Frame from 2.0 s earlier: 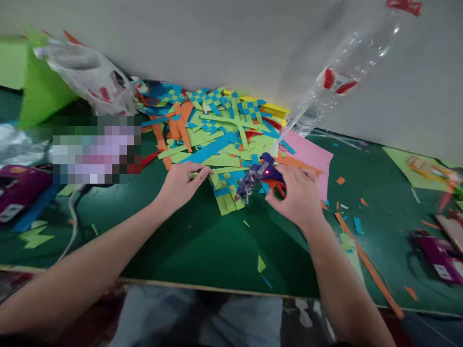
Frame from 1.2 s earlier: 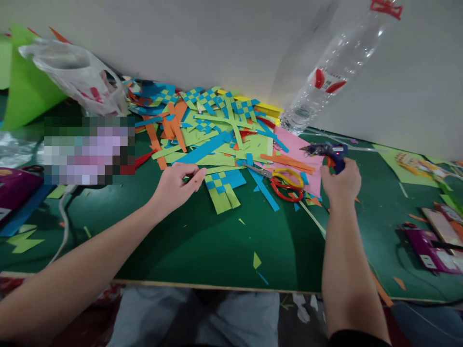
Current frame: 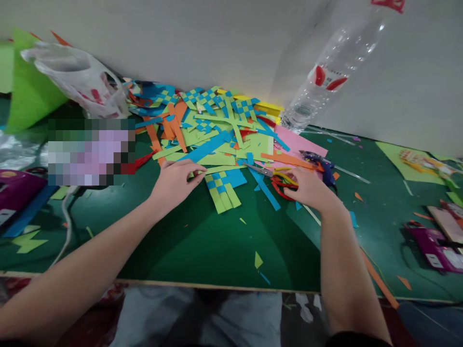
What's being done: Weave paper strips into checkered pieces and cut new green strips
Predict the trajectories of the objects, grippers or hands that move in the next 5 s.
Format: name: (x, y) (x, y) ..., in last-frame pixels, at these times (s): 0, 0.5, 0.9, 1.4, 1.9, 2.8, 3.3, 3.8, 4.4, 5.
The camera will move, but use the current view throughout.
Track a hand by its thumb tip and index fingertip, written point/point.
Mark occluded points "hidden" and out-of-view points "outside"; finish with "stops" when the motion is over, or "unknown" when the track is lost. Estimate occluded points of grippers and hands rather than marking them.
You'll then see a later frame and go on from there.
red and yellow handled scissors: (277, 176) (275, 178) (284, 161) (250, 183) (254, 184) (255, 184) (254, 188) (257, 183) (262, 182) (254, 187)
left hand: (202, 174)/(205, 174) (207, 180)/(207, 178) stops
right hand: (285, 189)/(280, 176) (291, 187)/(287, 176) (293, 175)/(291, 159) (265, 184)/(253, 174) (270, 182)/(258, 174) (273, 181)/(259, 174) (273, 182)/(259, 180) (277, 182)/(262, 174) (285, 176)/(269, 174) (275, 179)/(260, 179)

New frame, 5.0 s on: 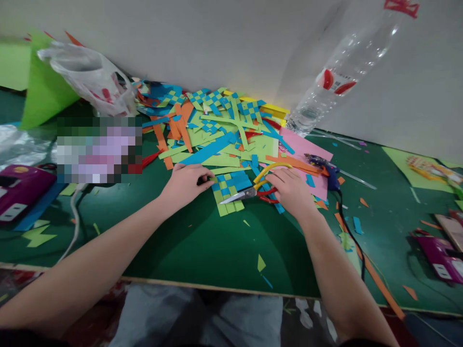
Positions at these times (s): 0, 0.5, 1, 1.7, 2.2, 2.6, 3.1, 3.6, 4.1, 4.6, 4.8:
red and yellow handled scissors: (259, 189) (275, 175) (282, 170) (283, 178) stops
left hand: (213, 182)/(213, 181) (214, 178)/(212, 172) (218, 189)/(212, 178) (220, 177)/(214, 171) (219, 178)/(216, 173) (221, 185)/(219, 179) (225, 190)/(226, 182) (220, 197)/(226, 205) (220, 197)/(228, 207) stops
right hand: (280, 182)/(265, 181) (293, 176)/(282, 170) (286, 182)/(293, 170) (240, 214)/(235, 191) (237, 215)/(233, 211) (239, 211)/(236, 211) (237, 211)/(233, 211) (236, 211)/(232, 212) (239, 210)/(236, 211) (235, 207)/(234, 209) (235, 204)/(232, 207)

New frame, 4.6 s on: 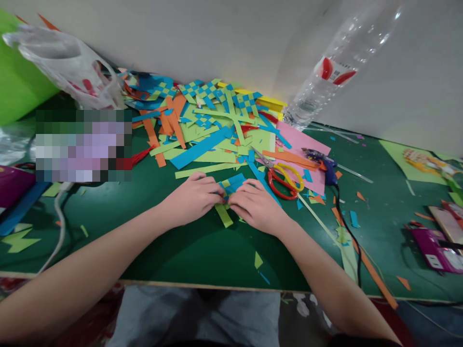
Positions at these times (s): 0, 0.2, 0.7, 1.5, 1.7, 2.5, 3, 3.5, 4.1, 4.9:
green and blue woven paper piece: (228, 191) (228, 190) (230, 189) (230, 198) (230, 200) (228, 210) (228, 211) (227, 211) (227, 214) (228, 216)
left hand: (217, 196)/(224, 206) (217, 196)/(222, 207) (211, 190)/(224, 195) (224, 204)/(221, 195) (226, 208)/(224, 204) (228, 214)/(221, 216) (229, 214)/(222, 216) (229, 214)/(225, 216) (227, 218)/(223, 219) (226, 221)/(226, 218)
right hand: (231, 205)/(230, 207) (231, 201)/(228, 204) (233, 198)/(231, 199) (244, 194)/(243, 189) (243, 196)/(242, 192) (234, 221)/(242, 215) (232, 219)/(244, 215) (232, 220)/(238, 215) (231, 223)/(236, 219) (229, 223)/(234, 214)

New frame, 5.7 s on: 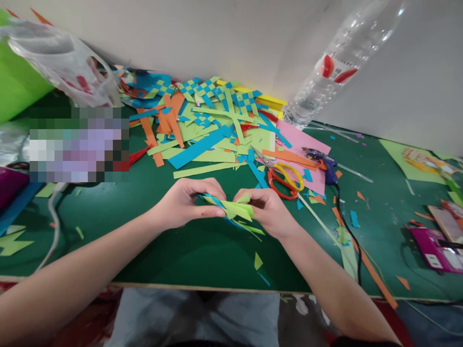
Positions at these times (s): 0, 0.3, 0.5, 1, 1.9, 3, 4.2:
green and blue woven paper piece: (230, 211) (229, 211) (227, 203) (230, 191) (233, 197) (230, 203) (229, 199)
left hand: (225, 215)/(223, 208) (225, 209)/(225, 178) (220, 201)/(202, 171) (224, 204)/(228, 193) (229, 197)/(223, 200) (227, 200)/(217, 205) (224, 198)/(216, 202)
right hand: (236, 209)/(235, 212) (233, 213)/(228, 210) (234, 210)/(228, 205) (236, 208)/(226, 204) (240, 190)/(238, 191) (236, 195)/(246, 209) (234, 197)/(231, 197)

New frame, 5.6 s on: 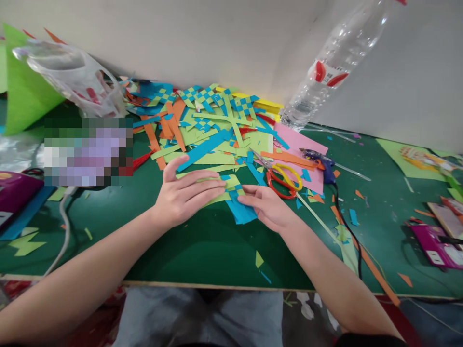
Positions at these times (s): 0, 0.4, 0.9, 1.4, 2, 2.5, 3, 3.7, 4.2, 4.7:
green and blue woven paper piece: (234, 194) (231, 179) (233, 191) (230, 195) (226, 200) (227, 201) (226, 201) (227, 202) (226, 208) (225, 203)
left hand: (214, 195)/(221, 192) (218, 185)/(215, 181) (226, 197)/(223, 189) (228, 199)/(221, 200) (228, 203)/(224, 198) (227, 198)/(214, 198) (229, 203)/(219, 203) (228, 200)/(221, 203) (227, 207)/(223, 207) (230, 202)/(226, 199)
right hand: (237, 196)/(231, 191) (254, 186)/(248, 170) (240, 190)/(245, 194) (236, 195)/(235, 186) (239, 195)/(241, 195) (238, 194)/(244, 194) (238, 195)/(243, 195) (237, 195)/(243, 184) (238, 205)/(236, 199) (238, 198)/(238, 202)

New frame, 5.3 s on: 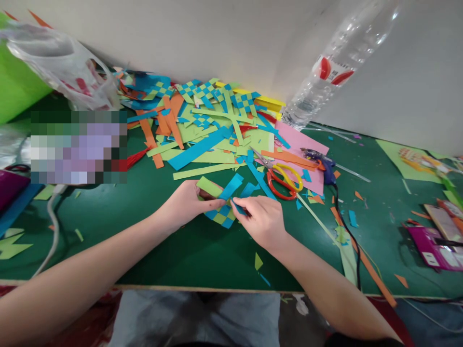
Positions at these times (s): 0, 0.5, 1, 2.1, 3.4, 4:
green and blue woven paper piece: (224, 204) (224, 198) (225, 195) (230, 203) (229, 193) (228, 193)
left hand: (228, 202)/(226, 201) (225, 201)/(222, 199) (224, 198)/(220, 188) (230, 203)/(227, 190) (226, 194)/(223, 192) (224, 192)/(221, 191)
right hand: (235, 204)/(234, 205) (224, 216)/(228, 197) (218, 226)/(228, 191) (233, 201)/(236, 202) (234, 199)/(238, 198) (235, 197)/(235, 200)

